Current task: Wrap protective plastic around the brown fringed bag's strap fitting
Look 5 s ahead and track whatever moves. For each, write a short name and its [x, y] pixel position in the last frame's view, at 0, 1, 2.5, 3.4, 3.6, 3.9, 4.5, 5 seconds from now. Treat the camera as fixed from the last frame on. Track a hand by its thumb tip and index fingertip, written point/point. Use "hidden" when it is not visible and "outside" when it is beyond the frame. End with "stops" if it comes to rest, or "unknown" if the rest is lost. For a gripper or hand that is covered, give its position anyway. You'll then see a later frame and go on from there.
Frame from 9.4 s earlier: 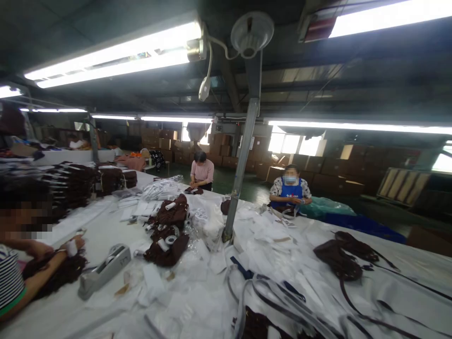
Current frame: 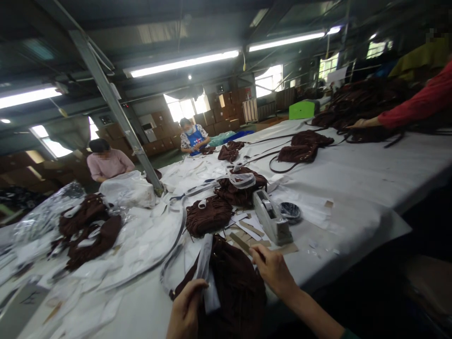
brown fringed bag: [230, 287] [229, 280] [231, 282] [209, 302] [202, 318] [192, 319] [192, 317] [197, 319]
plastic-wrapped bag strap: [203, 264] [201, 257] [195, 262] [187, 270] [185, 273] [180, 285] [182, 286] [187, 284]
small white cardboard strip: [242, 245] [200, 279] [193, 290] [173, 280] [177, 282] [174, 286] [178, 288] [179, 290]
left hand: [199, 286]/[202, 282] [204, 277]/[206, 277] [190, 277]/[192, 279] [183, 282]/[186, 288] [184, 287]/[184, 296] [170, 288]/[174, 304] [174, 286]/[181, 302] [177, 288]/[176, 304]
right hand: [251, 252]/[248, 257] [208, 282]/[207, 296] [196, 276]/[193, 288] [195, 286]/[193, 285] [184, 276]/[183, 276] [177, 278]/[180, 280] [178, 278]/[183, 270] [182, 302]/[179, 292]

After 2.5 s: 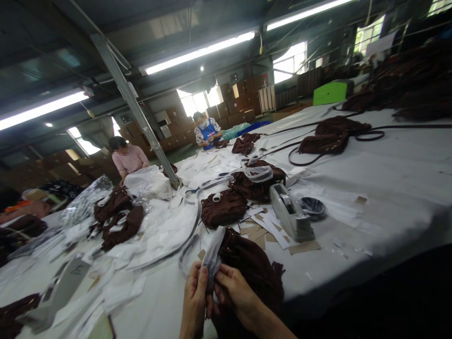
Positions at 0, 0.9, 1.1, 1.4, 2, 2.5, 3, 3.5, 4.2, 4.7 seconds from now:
brown fringed bag: [247, 275] [225, 291] [219, 305] [210, 305] [210, 303] [214, 305] [210, 310] [211, 309] [212, 313] [212, 313]
plastic-wrapped bag strap: [212, 252] [204, 259] [202, 261] [198, 272] [200, 273] [204, 272] stops
small white cardboard strip: [210, 278] [191, 267] [195, 269] [192, 272] [195, 274] [197, 276] [195, 272] [200, 276] [200, 277] [202, 282]
left hand: [207, 266]/[209, 268] [201, 269]/[203, 276] [201, 275]/[202, 283] [189, 274]/[193, 288] [192, 273]/[199, 288] [195, 274]/[194, 289] [198, 277]/[202, 285] [202, 282]/[208, 278] [196, 274]/[197, 286] [202, 285]/[203, 283]
right hand: [213, 265]/[209, 276] [212, 274]/[210, 273] [202, 265]/[200, 265] [195, 266]/[197, 268] [196, 265]/[200, 258] [200, 288]/[197, 278] [203, 287]/[191, 280] [206, 287]/[194, 272] [208, 282]/[200, 281] [205, 284]/[198, 273]

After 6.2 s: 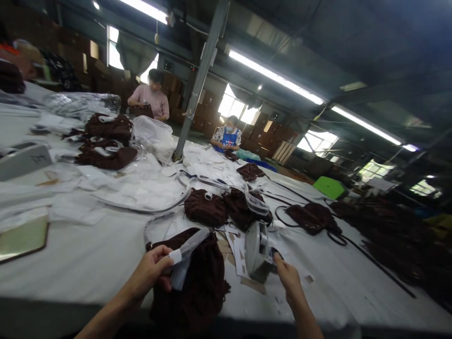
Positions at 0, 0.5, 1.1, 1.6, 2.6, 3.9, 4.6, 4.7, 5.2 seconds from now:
brown fringed bag: [196, 281] [196, 277] [198, 282] [193, 280] [191, 270] [192, 268] [191, 271] stops
plastic-wrapped bag strap: [187, 248] [187, 248] [187, 249] [189, 249] [190, 246] [190, 244] [188, 226] stops
small white cardboard strip: [176, 256] [175, 258] [176, 259] [179, 260] [180, 256] [180, 253] [175, 230] stops
left hand: [175, 258]/[174, 257] [175, 258]/[172, 258] [177, 259]/[173, 259] [180, 262]/[178, 259] [181, 261]/[179, 260] [177, 249]/[177, 256] [172, 225]/[174, 228] [159, 218]/[158, 213] [166, 216]/[166, 219]
right hand: [278, 252]/[274, 257] [268, 252]/[267, 257] [266, 269]/[263, 278] [231, 288]/[228, 289] [184, 261]/[181, 277] [189, 266]/[193, 263] [194, 276]/[192, 273] [194, 276]/[192, 273] [195, 281]/[194, 274]

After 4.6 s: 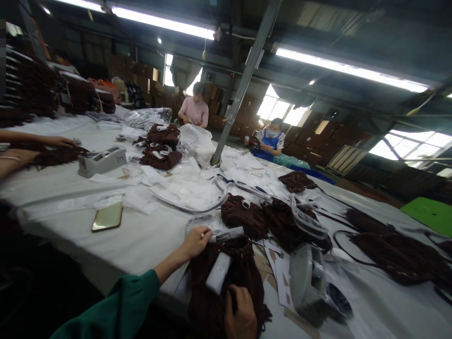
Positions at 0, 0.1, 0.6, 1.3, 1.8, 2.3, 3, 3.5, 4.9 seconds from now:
brown fringed bag: [226, 284] [225, 285] [226, 285] [223, 290] [221, 298] [224, 294] [222, 295] [224, 285] [230, 279]
plastic-wrapped bag strap: [225, 234] [224, 233] [223, 234] [227, 272] [220, 273] [218, 269] [220, 262] [218, 261] [221, 258]
left hand: [209, 230]/[210, 233] [198, 220]/[197, 216] [205, 220]/[205, 224] [211, 262]/[210, 271] [205, 260]/[201, 272] [212, 270]/[208, 276] [200, 274]/[203, 261] [198, 255]/[199, 260] [196, 265]/[187, 268]
right hand: [230, 292]/[227, 287] [230, 292]/[227, 287] [231, 297]/[228, 289] [230, 292]/[231, 282] [238, 283]/[240, 260] [231, 272]/[228, 261] [242, 263]/[240, 254] [237, 273]/[236, 266] [253, 246]/[242, 236]

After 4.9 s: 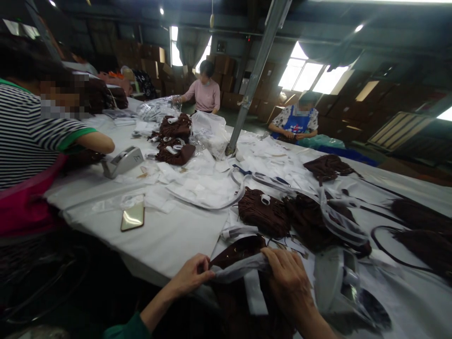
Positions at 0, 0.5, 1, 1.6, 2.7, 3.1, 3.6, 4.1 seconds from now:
brown fringed bag: [249, 294] [251, 289] [260, 293] [259, 287] [265, 293] [276, 303] [287, 325] [293, 330]
plastic-wrapped bag strap: [239, 269] [247, 279] [261, 267] [255, 260] [251, 249] [257, 252] [255, 267] [259, 279]
left hand: [214, 272]/[206, 273] [215, 274]/[215, 276] [263, 265]/[259, 281] [258, 272]/[256, 259] [251, 247]/[246, 260] [256, 260]/[254, 264] [256, 276]/[248, 254] [257, 290]/[256, 269]
right hand: [274, 262]/[262, 250] [286, 284]/[275, 268] [269, 256]/[262, 246] [266, 263]/[263, 250] [261, 264]/[254, 261] [261, 258]/[256, 266] [261, 266]/[252, 276] [270, 281]/[259, 287]

